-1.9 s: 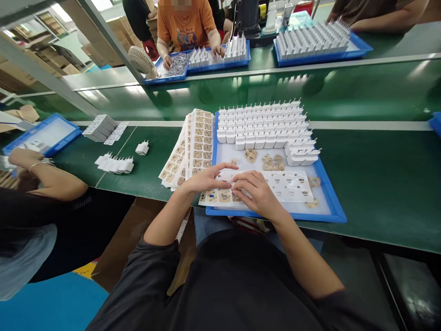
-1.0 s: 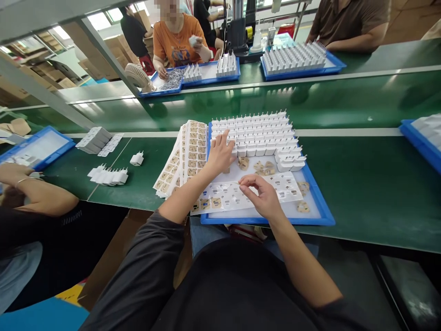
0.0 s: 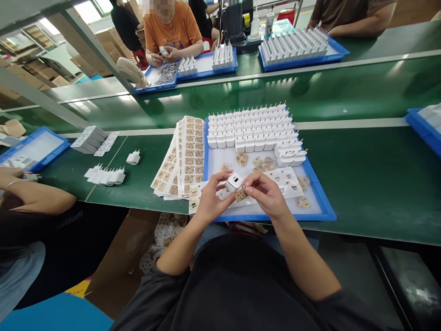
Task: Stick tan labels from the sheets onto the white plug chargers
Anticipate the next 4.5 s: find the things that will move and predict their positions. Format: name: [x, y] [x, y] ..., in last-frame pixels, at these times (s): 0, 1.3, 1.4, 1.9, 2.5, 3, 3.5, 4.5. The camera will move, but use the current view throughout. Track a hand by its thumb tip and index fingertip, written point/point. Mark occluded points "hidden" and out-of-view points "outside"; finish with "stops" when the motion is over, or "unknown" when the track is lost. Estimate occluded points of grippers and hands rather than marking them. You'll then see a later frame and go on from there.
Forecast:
white plug charger: [234, 182] [233, 187] [233, 187] [234, 187] [234, 185] [232, 184] [233, 186] [139, 159]
left hand: [237, 194]/[230, 177] [237, 191]/[234, 180] [237, 191]/[235, 180] [236, 191]/[234, 180] [235, 190]/[230, 183] [235, 192]/[232, 188] [236, 193]/[231, 188] [145, 163]/[136, 159]
right hand: [248, 188]/[248, 187] [243, 181]/[246, 181] [242, 181]/[245, 181] [241, 181]/[243, 182] [232, 191]/[238, 180] [239, 186]/[240, 182] [240, 187]/[240, 183] [246, 176]/[240, 169]

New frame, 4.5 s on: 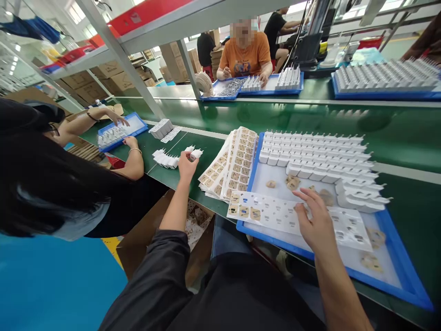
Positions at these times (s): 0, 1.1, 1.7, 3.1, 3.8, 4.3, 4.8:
white plug charger: [196, 154] [188, 149] stops
white plug charger: [292, 169] [292, 169] [292, 169] [292, 169] [283, 206] [285, 208] [281, 213]
white backing sheet with tan labels: [293, 218] [292, 217] [293, 207] [295, 224] stops
tan label: [255, 213] [255, 213] [251, 213] [278, 210] [292, 227] [290, 221] [287, 215]
left hand: [198, 159]/[192, 154] [245, 197]/[243, 192] [253, 209]/[243, 194] [292, 174]/[297, 161] [280, 209]/[276, 197] [286, 218]/[285, 200] [287, 221]/[284, 206]
right hand: [298, 202]/[291, 193] [269, 217]/[260, 211] [259, 211]/[253, 202] [289, 211]/[285, 213] [304, 223]/[302, 223] [303, 215]/[301, 216] [298, 211]/[297, 211]

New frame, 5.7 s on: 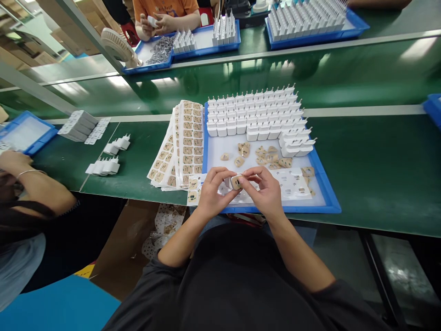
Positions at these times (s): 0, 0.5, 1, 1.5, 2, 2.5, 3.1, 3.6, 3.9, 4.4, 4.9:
white plug charger: [234, 183] [233, 183] [235, 184] [234, 182] [233, 183] [230, 179] [144, 145] [127, 145] stops
left hand: [240, 187]/[237, 175] [239, 186]/[236, 176] [236, 187]/[232, 178] [237, 187]/[236, 184] [238, 188]/[232, 182] [237, 185]/[226, 174] [147, 150]/[135, 147] [138, 137]/[130, 143] [189, 173]/[188, 165] [203, 180]/[198, 166] [205, 180]/[201, 170]
right hand: [241, 178]/[244, 176] [239, 180]/[241, 177] [231, 188]/[239, 176] [240, 183]/[243, 180] [240, 187]/[239, 179] [248, 180]/[247, 180] [253, 165]/[251, 159] [239, 171]/[234, 168] [223, 178]/[216, 174] [222, 177]/[215, 173] [209, 191]/[207, 192]

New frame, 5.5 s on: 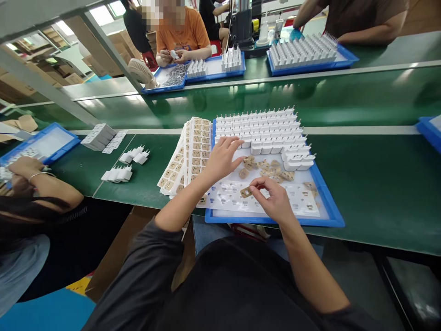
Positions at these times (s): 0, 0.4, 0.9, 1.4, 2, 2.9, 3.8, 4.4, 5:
white plug charger: [256, 149] [255, 148] [240, 188] [243, 192] stops
left hand: [241, 159]/[242, 145] [252, 155]/[253, 147] [242, 195]/[239, 180] [247, 200]/[244, 182] [248, 200]/[247, 183] [246, 199]/[245, 184] stops
right hand: [252, 186]/[252, 188] [255, 187]/[254, 189] [258, 194]/[258, 192] [259, 188]/[260, 187] [254, 187]/[256, 186] [250, 187]/[251, 185] [252, 187]/[249, 184] [252, 191]/[249, 191] [252, 191]/[247, 189]

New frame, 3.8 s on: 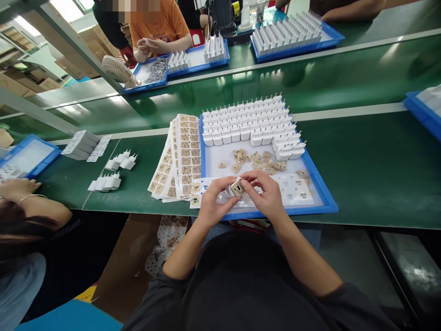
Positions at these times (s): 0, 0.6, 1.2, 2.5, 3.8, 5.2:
white plug charger: [236, 188] [234, 188] [233, 187] [232, 185] [233, 193] [230, 195]
left hand: [240, 198]/[236, 181] [239, 197]/[234, 179] [237, 196]/[233, 180] [235, 193]/[231, 178] [239, 195]/[238, 185] [239, 199]/[241, 196]
right hand: [243, 182]/[240, 179] [244, 186]/[241, 187] [243, 187]/[238, 186] [240, 198]/[235, 197] [241, 189]/[239, 186] [244, 195]/[240, 190]

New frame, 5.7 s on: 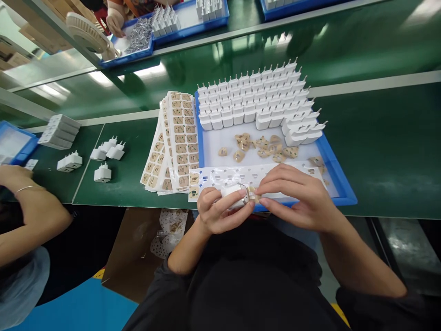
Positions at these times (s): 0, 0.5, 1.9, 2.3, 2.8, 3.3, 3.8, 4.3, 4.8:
white plug charger: [236, 196] [235, 197] [236, 196] [237, 196] [235, 196] [235, 194] [236, 192] [230, 188] [239, 192]
left hand: [247, 202]/[256, 206] [246, 205]/[252, 211] [242, 200]/[252, 205] [243, 199]/[252, 202] [241, 197]/[249, 201] [242, 196]/[248, 200] [244, 195]/[249, 198] [241, 197]/[236, 194] [243, 201]/[235, 183]
right hand: [263, 198]/[255, 197] [257, 204]/[254, 203] [257, 197]/[255, 199] [257, 197]/[255, 198] [271, 183]/[270, 185] [287, 152]/[283, 156] [286, 159]/[283, 150] [258, 204]/[255, 182] [237, 201]/[240, 183]

